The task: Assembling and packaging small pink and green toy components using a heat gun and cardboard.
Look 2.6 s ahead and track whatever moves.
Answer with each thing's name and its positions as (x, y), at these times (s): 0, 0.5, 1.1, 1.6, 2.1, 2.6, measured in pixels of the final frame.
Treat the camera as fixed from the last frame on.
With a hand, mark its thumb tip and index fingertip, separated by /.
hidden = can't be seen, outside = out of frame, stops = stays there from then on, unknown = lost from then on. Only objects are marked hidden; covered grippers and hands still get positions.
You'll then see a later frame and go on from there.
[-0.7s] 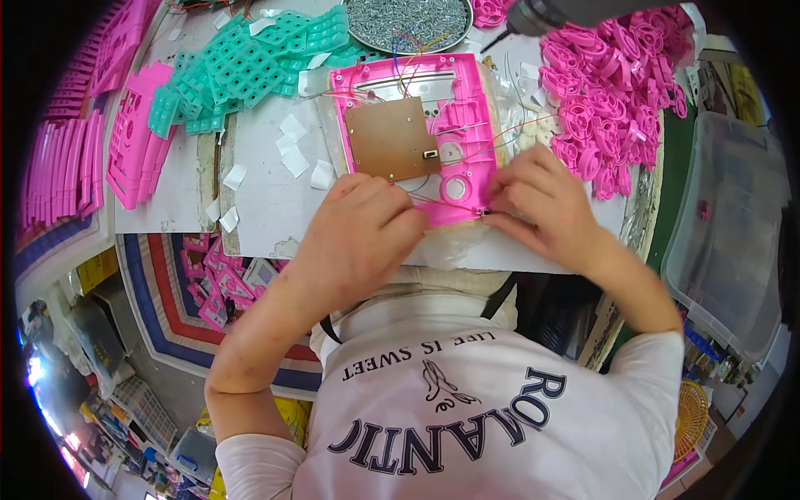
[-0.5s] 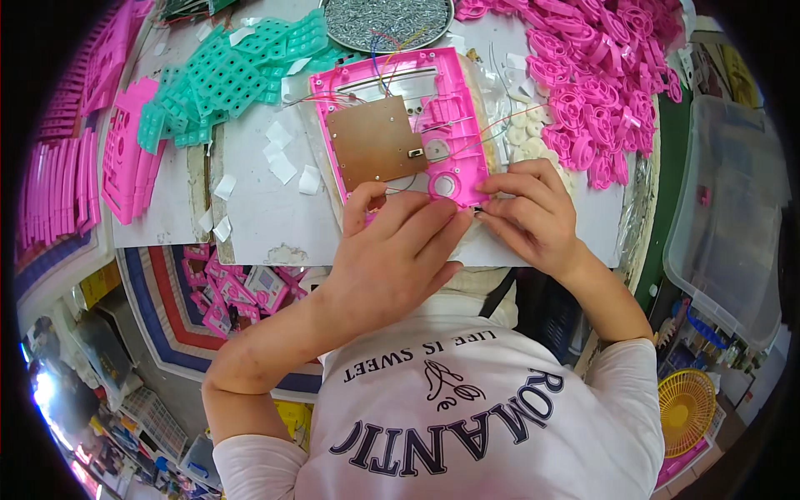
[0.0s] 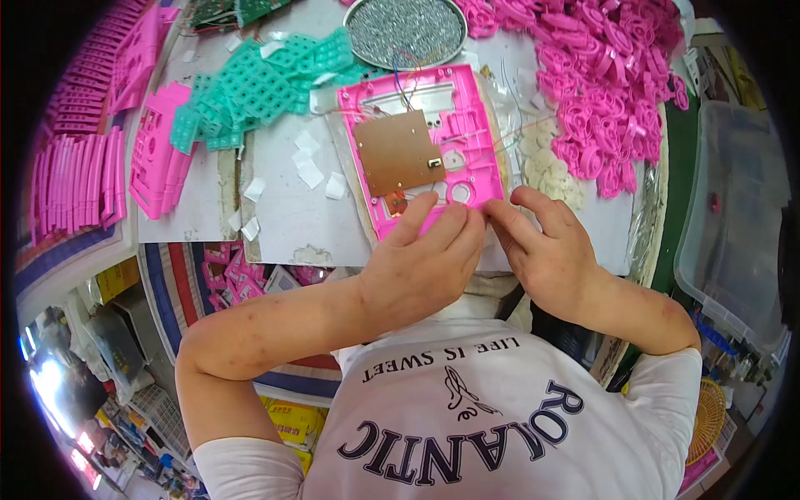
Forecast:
blue and yellow wires: (406, 75) (406, 107) (394, 152) (398, 163) hidden hidden
left hand: (460, 263)/(476, 220) (413, 205)/(415, 178) (389, 96)/(371, 97) (423, 110)/(417, 101) (415, 103)/(413, 94) (432, 128)/(427, 119)
right hand: (510, 238)/(496, 218) (403, 101)/(419, 97) (426, 207)/(392, 166) (456, 97)/(440, 68) (453, 150)/(454, 142) (453, 167)/(461, 159)

